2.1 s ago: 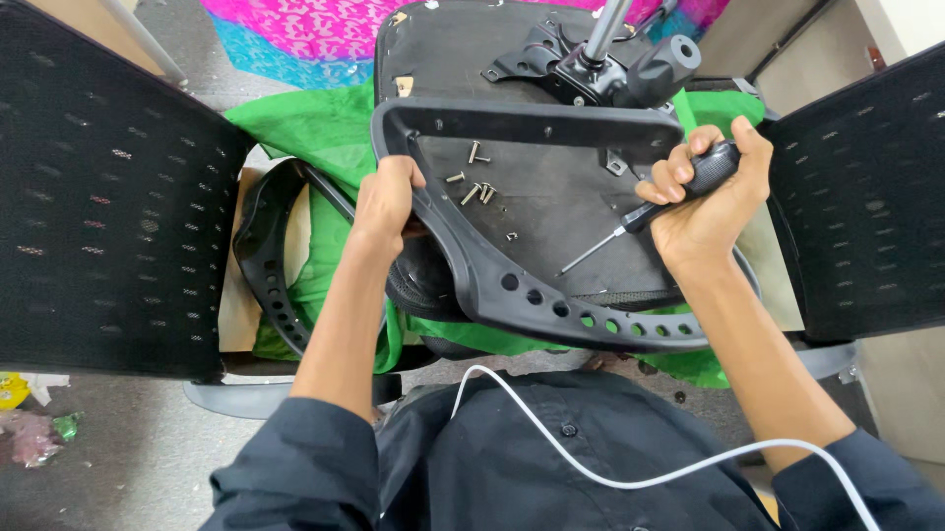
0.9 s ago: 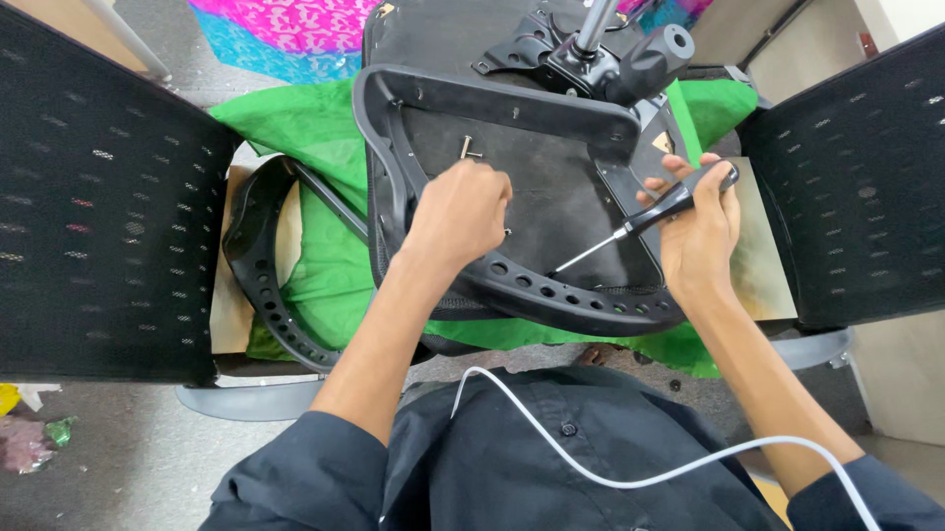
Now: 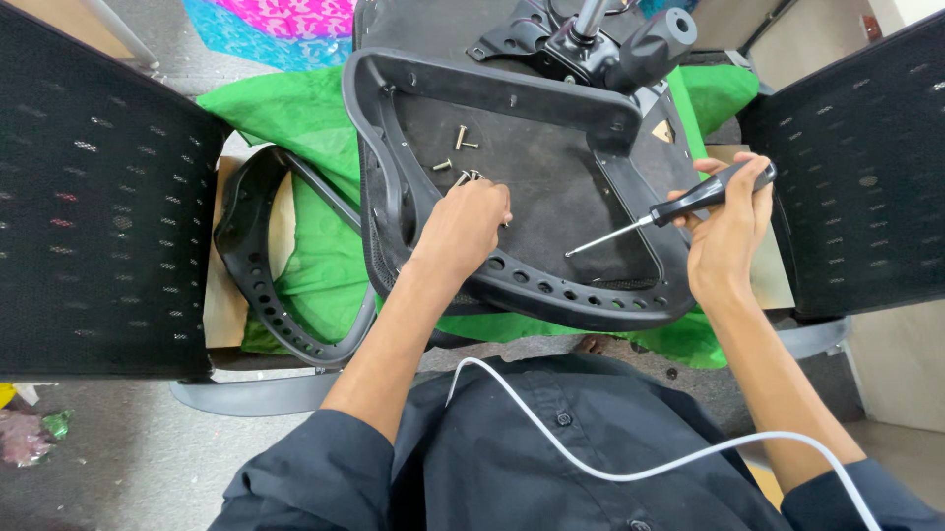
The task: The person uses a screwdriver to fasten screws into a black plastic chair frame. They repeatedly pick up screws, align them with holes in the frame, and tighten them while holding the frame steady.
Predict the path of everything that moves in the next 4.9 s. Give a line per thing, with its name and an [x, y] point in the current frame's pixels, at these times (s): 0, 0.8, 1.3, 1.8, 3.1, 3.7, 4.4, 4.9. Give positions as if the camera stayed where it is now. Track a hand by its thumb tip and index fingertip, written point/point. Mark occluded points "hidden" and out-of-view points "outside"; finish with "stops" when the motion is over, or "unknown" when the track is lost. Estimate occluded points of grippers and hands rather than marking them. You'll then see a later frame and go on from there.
black-handled screwdriver: [672, 209] [673, 197] [677, 184] [664, 190] [659, 188] [661, 189] [696, 151] [728, 121]
black plastic armrest frame with holes: [486, 267] [486, 267] [486, 267] [486, 267] [486, 267] [486, 267] [486, 267] [424, 246]
small screw: hidden hidden hidden [534, 202] [540, 199] [544, 198] [571, 144] [608, 200]
left hand: [501, 211]/[501, 212] [537, 210]/[543, 195] [537, 202]/[546, 182] [531, 199]/[545, 180] [534, 199]/[544, 179] [536, 198]/[540, 177] [560, 211]/[559, 208] [643, 237]/[618, 236]
right hand: [761, 162]/[738, 158] [767, 167]/[748, 163] [775, 163]/[751, 160] [755, 169]/[744, 159] [746, 168]/[735, 158] [737, 170]/[729, 167] [757, 147]/[786, 124] [757, 88]/[786, 53]

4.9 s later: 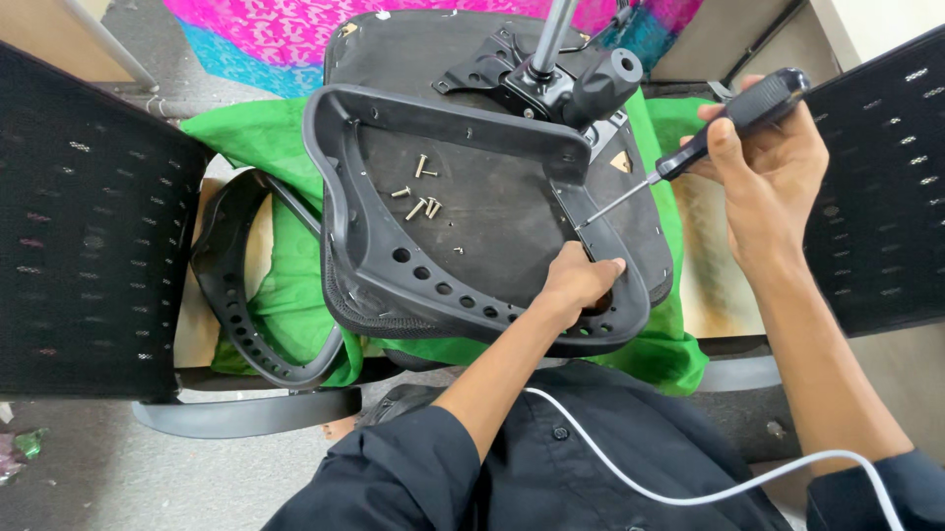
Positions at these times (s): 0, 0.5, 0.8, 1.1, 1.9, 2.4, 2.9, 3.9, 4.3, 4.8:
black-handled screwdriver: [691, 152] [651, 158] [637, 174] [633, 178] [644, 186] [642, 184] [638, 185] [642, 183] [650, 188] [637, 188]
small screw: [582, 224] [592, 250] [586, 260] [584, 263] stops
left hand: [619, 260]/[596, 259] [601, 275]/[591, 283] [599, 278]/[590, 285] [598, 275]/[588, 285] [596, 277]/[586, 282] stops
right hand: [716, 122]/[741, 92] [646, 134]/[676, 77] [626, 152]/[654, 97] [621, 161]/[649, 104] [628, 196]/[648, 139] [625, 210]/[634, 153] [622, 208]/[625, 171] [626, 215]/[619, 175] [618, 222]/[638, 187] [623, 214]/[616, 179]

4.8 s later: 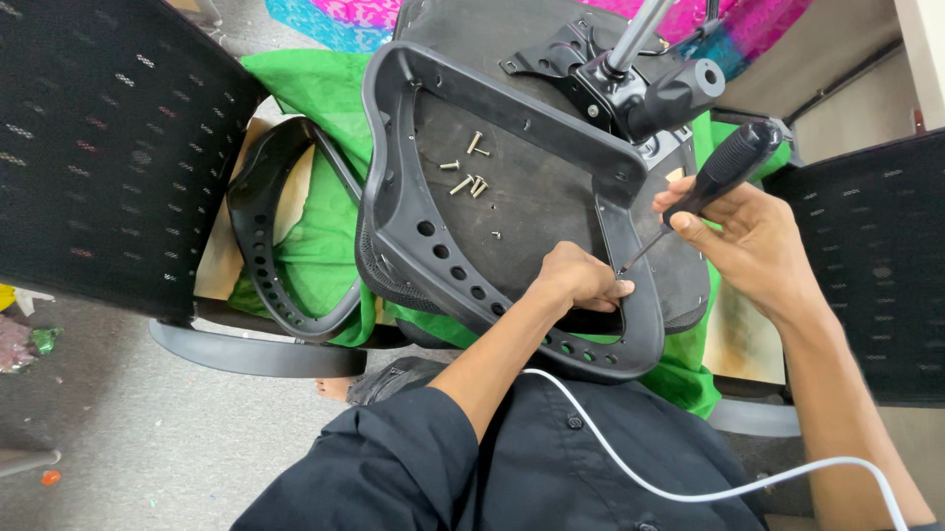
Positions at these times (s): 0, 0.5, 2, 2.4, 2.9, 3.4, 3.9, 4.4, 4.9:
right hand: [676, 222]/[674, 186] [665, 224]/[686, 187] [677, 224]/[691, 195] [674, 223]/[681, 178] [669, 231]/[692, 195] [688, 219]/[685, 180] [679, 214]/[695, 188] [675, 228]/[686, 189] [686, 216]/[689, 163]

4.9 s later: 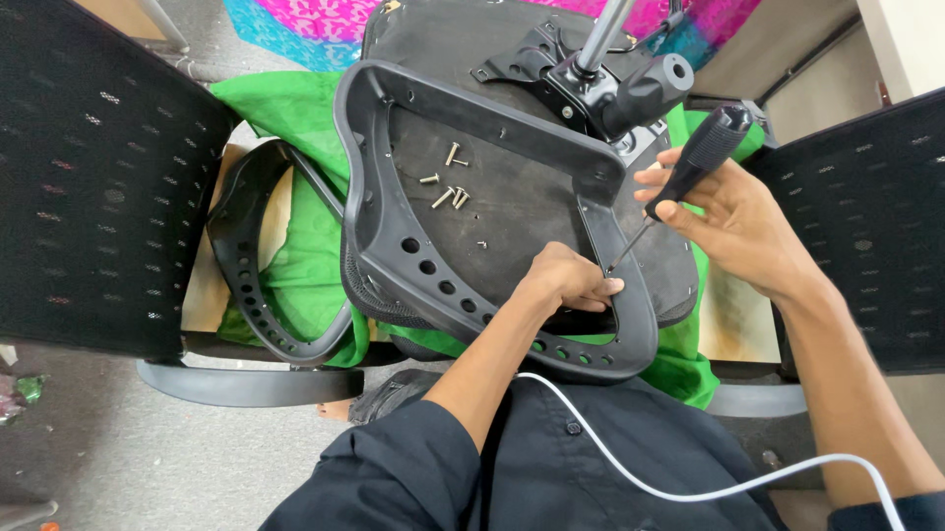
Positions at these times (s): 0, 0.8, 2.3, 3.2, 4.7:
right hand: [662, 215]/[661, 163] [655, 215]/[662, 166] [653, 210]/[670, 165] [658, 216]/[658, 168] [636, 210]/[653, 177]

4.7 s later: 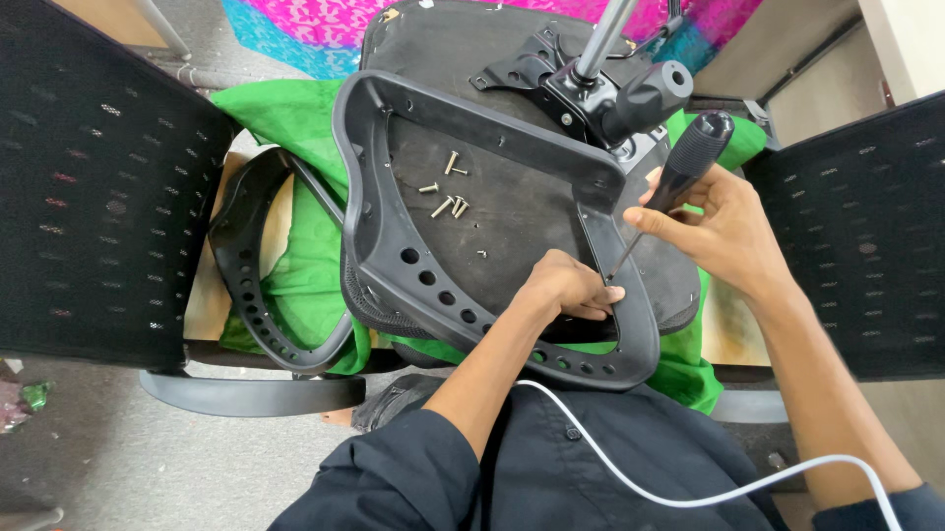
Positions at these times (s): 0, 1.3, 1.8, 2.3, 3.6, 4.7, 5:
black-handled screwdriver: [664, 196] [679, 210] [665, 199] [653, 201] [639, 208] [660, 209] [654, 203]
right hand: [632, 218]/[650, 185] [647, 215]/[670, 203] [711, 98]/[694, 159] [662, 114]/[654, 155] [647, 131]/[615, 168] [714, 119]/[673, 185] [702, 110]/[667, 181]

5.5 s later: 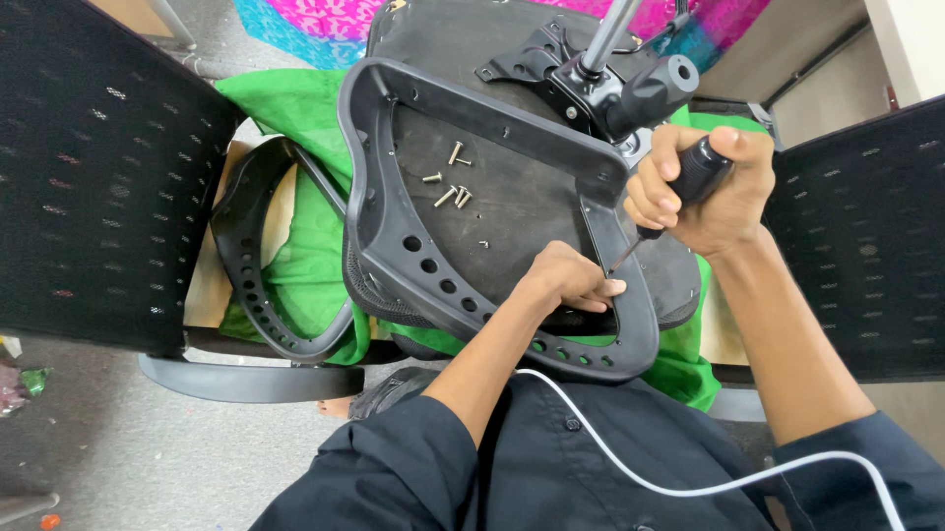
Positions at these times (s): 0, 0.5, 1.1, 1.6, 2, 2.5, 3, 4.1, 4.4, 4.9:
black-handled screwdriver: [666, 207] [665, 196] [663, 208] [668, 194] [660, 211] [666, 195] [662, 204] [644, 215] [655, 206] [672, 193]
right hand: [733, 127]/[679, 182] [725, 103]/[677, 168] [717, 137]/[691, 207] [741, 101]/[683, 155] [715, 156]/[662, 210] [741, 104]/[687, 155] [700, 145]/[668, 188] [682, 142]/[628, 193] [707, 122]/[678, 201] [762, 107]/[690, 147]

